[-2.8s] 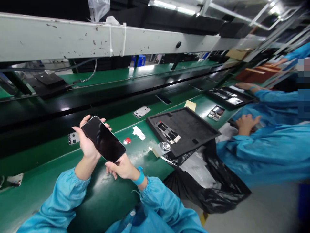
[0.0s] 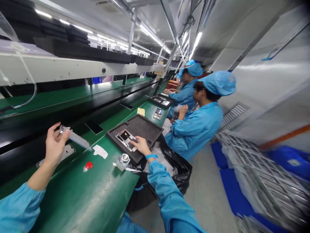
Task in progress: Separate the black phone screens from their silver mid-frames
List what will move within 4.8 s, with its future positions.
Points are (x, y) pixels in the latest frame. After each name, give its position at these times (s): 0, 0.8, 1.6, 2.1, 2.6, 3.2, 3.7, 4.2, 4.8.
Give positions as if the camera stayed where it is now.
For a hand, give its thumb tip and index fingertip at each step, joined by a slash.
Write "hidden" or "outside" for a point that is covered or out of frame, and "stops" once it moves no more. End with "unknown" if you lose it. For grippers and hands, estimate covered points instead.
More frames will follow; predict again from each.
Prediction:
silver phone mid-frame: (77, 138) (84, 197) (104, 170) (72, 165) (74, 184) (77, 188) (75, 164) (72, 158) (82, 162)
black phone screen: (127, 140) (84, 150) (87, 158) (42, 133) (63, 147) (86, 160) (94, 159) (88, 171) (75, 160)
left hand: (70, 130)/(61, 124) (48, 168)/(87, 155) (88, 190)/(92, 155) outside/(46, 136) outside/(54, 142) outside/(60, 154) outside/(26, 135) outside/(7, 143) (20, 168)/(35, 150)
right hand: (129, 139)/(134, 141) (97, 165)/(96, 171) (87, 152)/(87, 151) (86, 164)/(92, 167) (86, 163)/(86, 163) (89, 165)/(68, 186) (83, 197)/(80, 163) (84, 202)/(76, 174) (63, 195)/(65, 162)

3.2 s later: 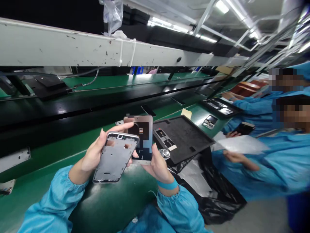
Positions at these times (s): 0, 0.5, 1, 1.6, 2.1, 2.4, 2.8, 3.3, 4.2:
silver phone mid-frame: (115, 157) (111, 139) (107, 134) (119, 140) (118, 139) (111, 136) (125, 153) (126, 154) (109, 137)
black phone screen: (140, 138) (142, 141) (133, 147) (126, 135) (121, 136) (117, 133) (125, 153) (126, 154) (109, 137)
left hand: (103, 127)/(132, 124) (90, 111)/(104, 103) (86, 114)/(101, 105) (114, 125)/(113, 116) (116, 124)/(113, 118) (111, 118)/(115, 112) (119, 124)/(134, 131) (124, 131)/(134, 134) (86, 107)/(101, 108)
right hand: (152, 142)/(127, 151) (139, 165)/(137, 138) (136, 168)/(133, 145) (125, 156)/(127, 133) (121, 155)/(122, 131) (113, 150)/(114, 135) (142, 129)/(124, 137) (134, 134)/(126, 140) (124, 152)/(129, 166)

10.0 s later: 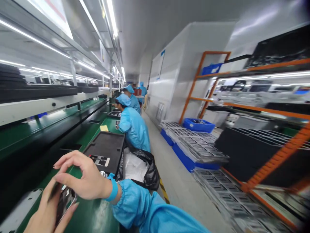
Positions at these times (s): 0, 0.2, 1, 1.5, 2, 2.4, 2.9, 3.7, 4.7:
silver phone mid-frame: hidden (64, 203) (64, 207) outside outside outside outside outside (5, 230)
black phone screen: (55, 190) (53, 190) (48, 195) outside outside (34, 206) (84, 170) (55, 210) (17, 216)
right hand: (45, 183)/(61, 178) (48, 186)/(60, 174) (49, 183)/(58, 186) (58, 213)/(67, 212) (63, 187)/(49, 202) (64, 193)/(38, 228) (91, 198)/(71, 190) (71, 232)/(53, 207) outside/(21, 221)

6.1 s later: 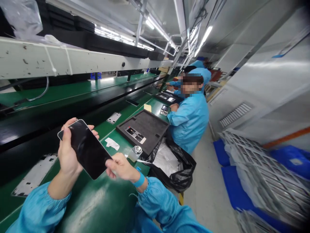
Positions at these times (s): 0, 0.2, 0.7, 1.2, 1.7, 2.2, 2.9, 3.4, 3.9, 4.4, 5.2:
silver phone mid-frame: (86, 149) (82, 146) (80, 146) (128, 161) (115, 111) (116, 113) stops
black phone screen: (86, 149) (82, 146) (80, 146) (128, 161) (115, 111) (116, 113) stops
silver phone mid-frame: (114, 118) (114, 118) (114, 118) (114, 118) (114, 118) (114, 118) (121, 113) (107, 114) (56, 144) (72, 187) (109, 166)
black phone screen: (136, 135) (136, 135) (136, 135) (136, 135) (136, 135) (136, 135) (136, 135) (132, 134) (134, 133) (115, 154) (96, 163)
left hand: (65, 123)/(75, 121) (65, 123)/(72, 122) (45, 123)/(69, 120) (106, 136)/(115, 141) (90, 105)/(95, 107) (101, 109)/(95, 109) (127, 112)/(123, 107) (107, 98)/(105, 96) (37, 130)/(52, 125) (44, 176)/(89, 153) (109, 197)/(100, 158)
right hand: (102, 161)/(108, 174) (99, 162)/(106, 174) (103, 151)/(104, 171) (119, 140)/(113, 157) (136, 129)/(136, 128) (134, 139)/(135, 133) (134, 143)/(134, 133) (134, 143)/(133, 134) (132, 133)/(134, 131) (119, 154)/(120, 162) (103, 149)/(104, 147)

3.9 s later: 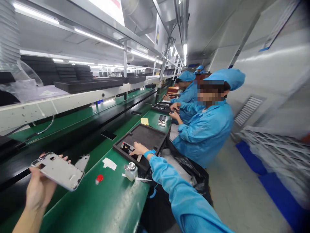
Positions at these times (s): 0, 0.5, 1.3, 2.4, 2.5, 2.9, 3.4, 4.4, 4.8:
silver phone mid-frame: (58, 170) (69, 216) (107, 188) (78, 211) (74, 214) (67, 202) (80, 182) (85, 188) (82, 189)
black phone screen: (130, 150) (94, 173) (73, 183) (73, 180) (60, 178) (90, 177) (72, 197) (59, 192) (55, 191)
left hand: (37, 158)/(51, 152) (32, 194)/(75, 174) (90, 217)/(82, 177) (16, 192)/(64, 170) (23, 192)/(67, 172) (31, 183)/(64, 167) (19, 185)/(59, 171) (54, 183)/(56, 170) (48, 184)/(55, 169)
right hand: (129, 150)/(132, 148) (99, 172)/(106, 181) (84, 168)/(87, 167) (93, 175)/(95, 180) unknown

